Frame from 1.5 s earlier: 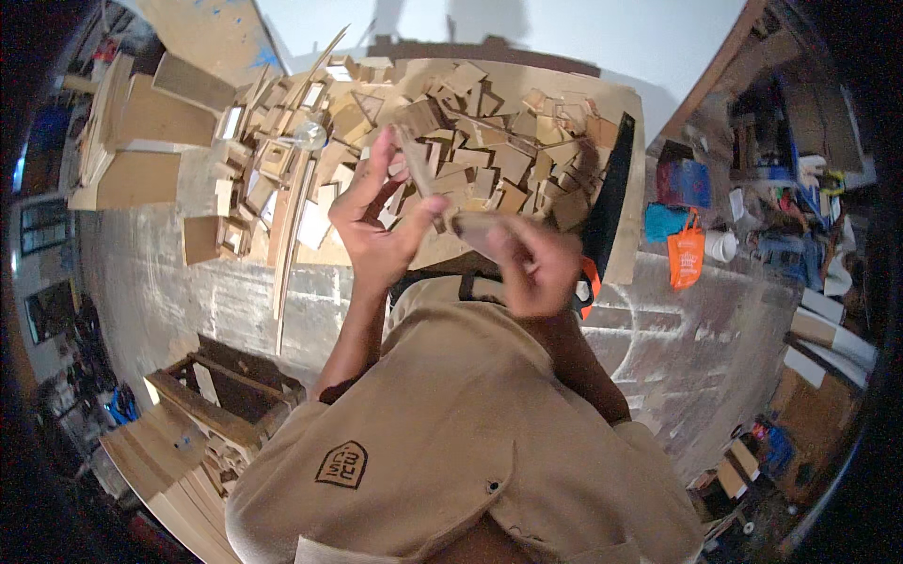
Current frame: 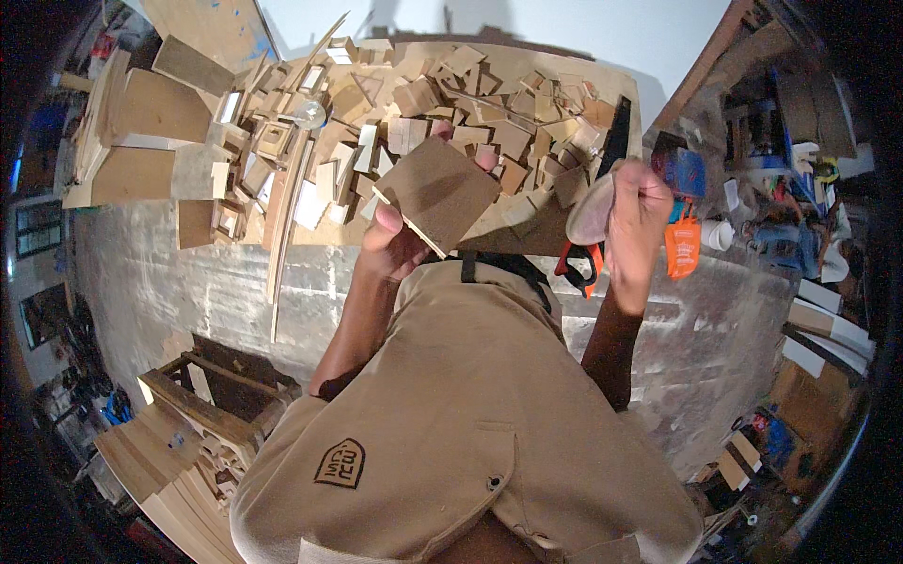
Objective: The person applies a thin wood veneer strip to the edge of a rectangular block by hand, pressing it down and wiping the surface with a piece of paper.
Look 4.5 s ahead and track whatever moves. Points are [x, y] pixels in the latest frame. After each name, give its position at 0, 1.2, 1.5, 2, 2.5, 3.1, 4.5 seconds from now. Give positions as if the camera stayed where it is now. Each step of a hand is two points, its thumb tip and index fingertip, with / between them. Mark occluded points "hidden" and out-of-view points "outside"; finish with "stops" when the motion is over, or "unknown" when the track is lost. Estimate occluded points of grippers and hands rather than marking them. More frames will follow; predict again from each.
square plywood panel: [437, 195] [436, 215] [411, 207] [447, 227] [446, 212] [435, 212] [435, 212]
round sanding disc: [591, 210] [538, 200] [540, 191] [565, 203] [562, 198] [556, 190] [556, 190]
small rectangular plywood block: hidden hidden [483, 158] [483, 158] [483, 158] [482, 161] [475, 199]
left hand: [390, 214]/[448, 129] [417, 255]/[419, 149] [410, 227]/[398, 168] [443, 228]/[434, 209] [454, 235]/[427, 207] [450, 242]/[430, 204] [460, 190]/[468, 172]
right hand: [618, 164]/[610, 177] [506, 225]/[519, 212] [514, 213]/[519, 207] [583, 199]/[577, 205] [569, 204]/[580, 197] [475, 164]/[493, 152] [478, 191]/[482, 183]

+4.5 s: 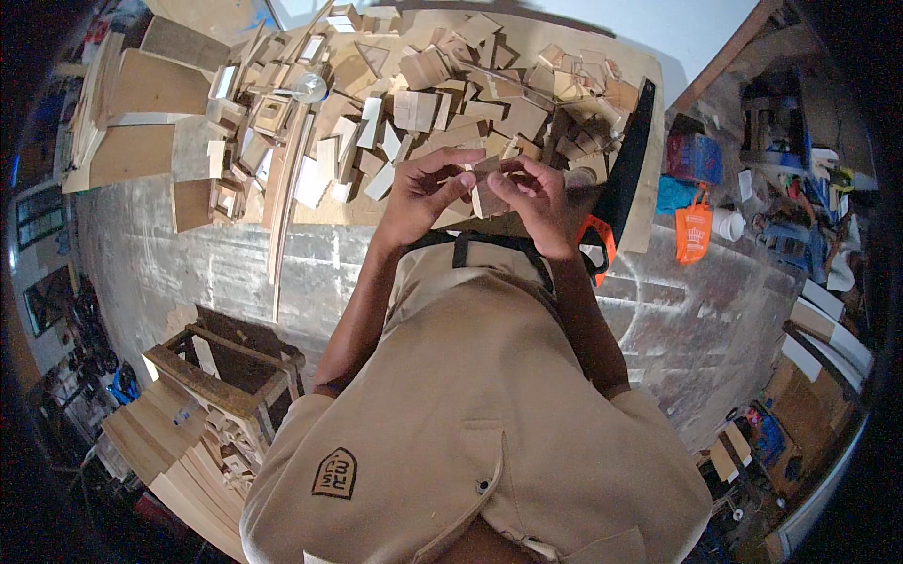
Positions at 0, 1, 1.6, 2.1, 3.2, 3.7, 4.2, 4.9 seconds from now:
round sanding disc: [580, 180] [580, 180] [580, 180] [580, 180] [580, 180] [580, 182] [580, 183] [286, 175]
small rectangular plywood block: [488, 189] [484, 187] [476, 184] [474, 187] [471, 177] [443, 190] [431, 199] [334, 200]
left hand: [471, 177]/[481, 158] [445, 201]/[426, 192] [446, 199]/[425, 191] [446, 201]/[425, 192] [460, 207]/[441, 174] [478, 212]/[465, 159] [473, 231]/[462, 176] [317, 157]/[355, 189]
right hand: [492, 178]/[496, 168] [478, 189]/[486, 172] [473, 189]/[478, 172] [473, 189]/[480, 174] [483, 170]/[477, 182] [525, 174]/[530, 178] [571, 193]/[591, 178] [391, 212]/[326, 146]

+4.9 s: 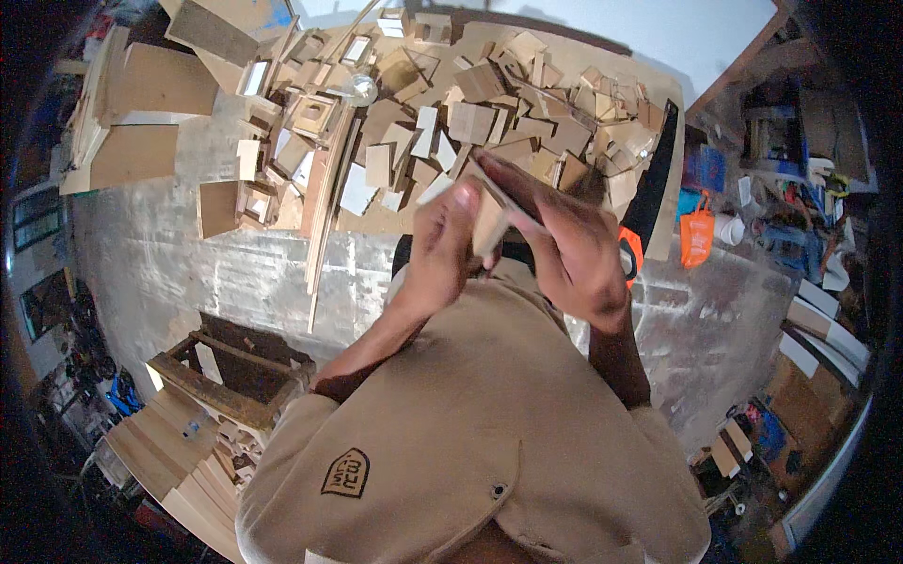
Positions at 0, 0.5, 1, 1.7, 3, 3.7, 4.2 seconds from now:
round sanding disc: [501, 197] [405, 192] [335, 148] [371, 159] [422, 148] [363, 186] [389, 195]
small rectangular plywood block: [484, 219] [368, 191] [313, 174] [275, 148] [300, 145] [324, 186] [319, 179]
left hand: [456, 172]/[484, 207] [346, 150]/[384, 182] [276, 129]/[318, 153] [266, 170]/[280, 139] [311, 153]/[305, 129] [350, 194]/[353, 174] [330, 184]/[337, 167]
right hand: [532, 233]/[492, 166] [414, 210]/[371, 149] [358, 181]/[304, 110] [368, 183]/[318, 115] [429, 173]/[378, 101] [390, 218]/[324, 140] [410, 243]/[357, 169]

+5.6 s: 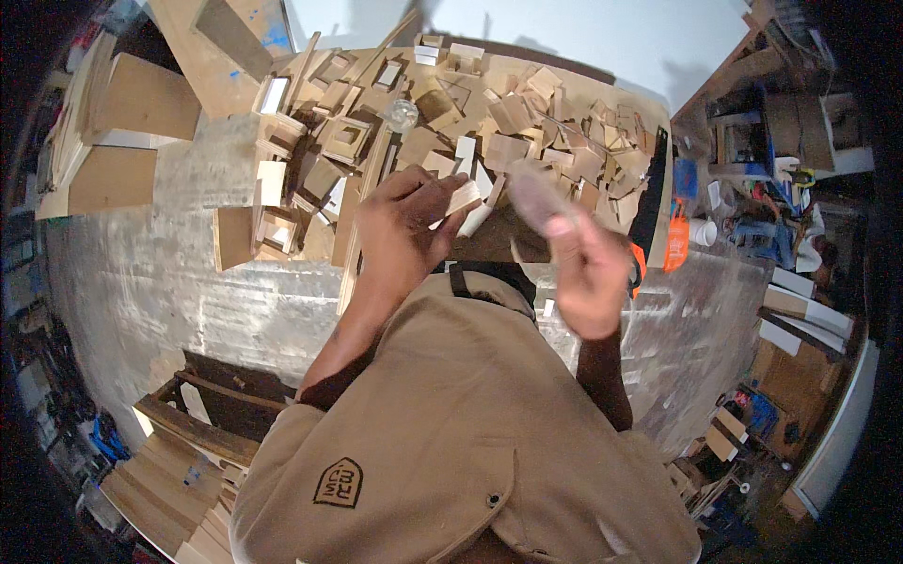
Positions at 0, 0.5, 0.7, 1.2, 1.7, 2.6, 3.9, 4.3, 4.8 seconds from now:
round sanding disc: [536, 200] [522, 205] [496, 212] [444, 222] [460, 201] [504, 191] [424, 266] [493, 244] [546, 255]
small rectangular plywood block: [451, 203] [451, 216] [449, 218] [430, 244] [448, 235] [448, 208] [400, 267] [458, 272] [528, 283]
left hand: [461, 211]/[460, 180] [479, 227]/[462, 192] [467, 216]/[442, 175] [456, 243]/[457, 208] [444, 248]/[444, 223] [451, 231]/[446, 215] [410, 284]/[398, 244] [432, 268]/[461, 256] [518, 254]/[538, 245]
right hand: [548, 231]/[545, 188] [526, 232]/[520, 187] [498, 244]/[496, 200] [487, 263]/[456, 206] [498, 250]/[467, 198] [521, 223]/[499, 177] [456, 291]/[426, 265] [511, 300]/[488, 267] [560, 312]/[544, 290]

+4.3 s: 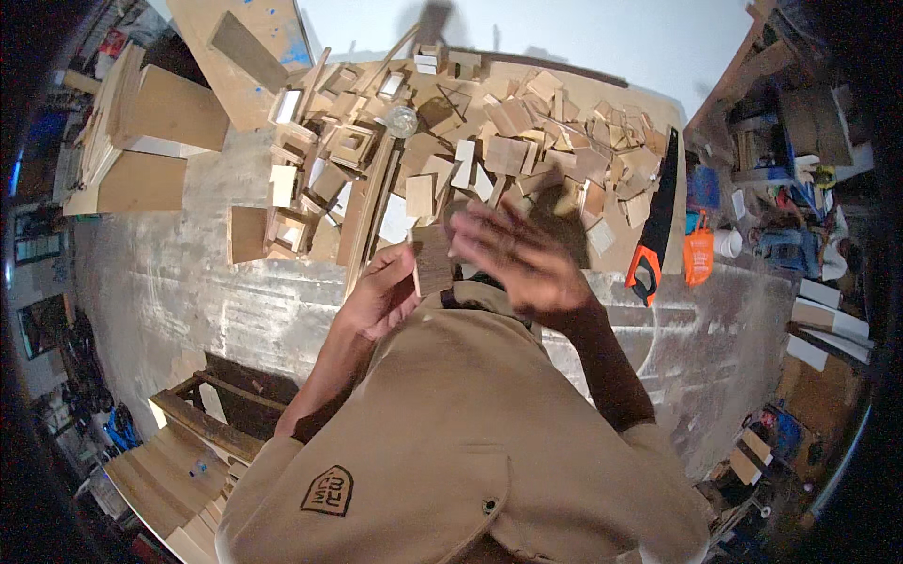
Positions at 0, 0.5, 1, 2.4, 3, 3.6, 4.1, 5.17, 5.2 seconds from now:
round sanding disc: [466, 230] [522, 241] [561, 252] [615, 233] [615, 233] hidden hidden hidden hidden
small rectangular plywood block: [432, 259] [505, 270] [534, 229] [550, 201] [561, 200] [656, 177] [662, 200] [642, 222] [642, 224]
small pale veneer piece: hidden hidden hidden [645, 182] [669, 165] [686, 180] [681, 192] [678, 206] [677, 208]
left hand: [404, 254]/[437, 244] [491, 239]/[516, 232] [518, 218]/[526, 203] [550, 201]/[530, 182] [560, 206]/[540, 180] [651, 201]/[644, 157] [653, 231]/[657, 193] [642, 232]/[642, 196] [643, 232]/[643, 198]
right hand: [484, 287]/[453, 249] [539, 301]/[515, 273] [585, 279]/[568, 256] [646, 180]/[648, 177] [669, 167]/[667, 166] [694, 182]/[688, 168] [688, 194]/[686, 181] [686, 213]/[685, 207] [685, 214]/[684, 207]

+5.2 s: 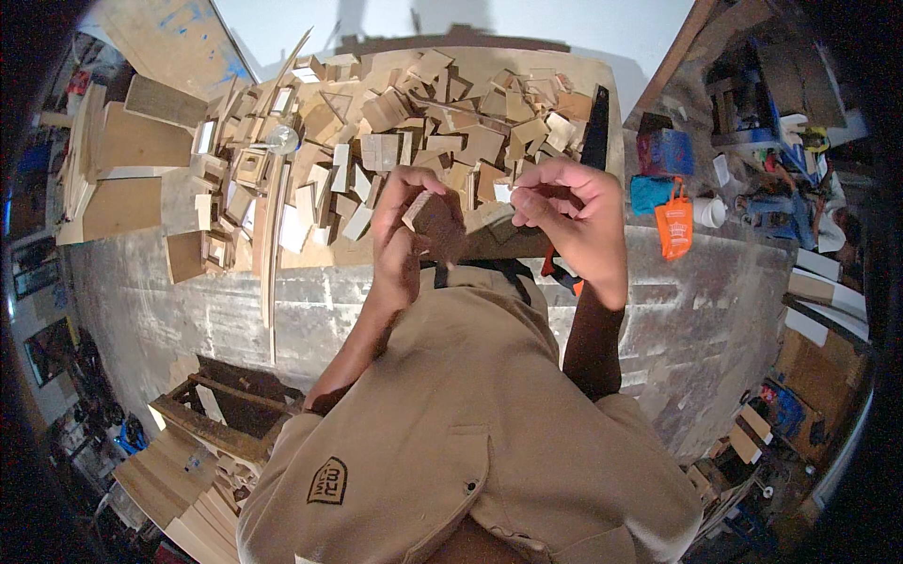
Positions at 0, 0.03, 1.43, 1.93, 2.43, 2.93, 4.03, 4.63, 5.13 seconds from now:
small rectangular plywood block: [435, 223] [434, 226] [448, 231] [441, 235] [419, 238] [433, 237] [456, 230] [466, 243] [470, 244]
small pale veneer piece: [502, 192] [501, 195] [465, 218] [459, 223] [456, 220] [452, 216] [477, 224] [475, 215] [484, 219]
left hand: [431, 236]/[438, 189] [429, 237]/[443, 191] [467, 229]/[457, 214] [473, 235]/[460, 223] [445, 223]/[443, 218] [461, 221]/[460, 220] [478, 288]/[435, 168] [468, 302]/[463, 193] [468, 303]/[465, 190]
right hand: [515, 199]/[517, 191] [514, 201]/[516, 192] [488, 220]/[484, 209] [491, 219]/[490, 209] [571, 168]/[567, 157] [468, 230]/[461, 206] [486, 223]/[480, 215] [482, 213]/[487, 202] [496, 217]/[492, 203]

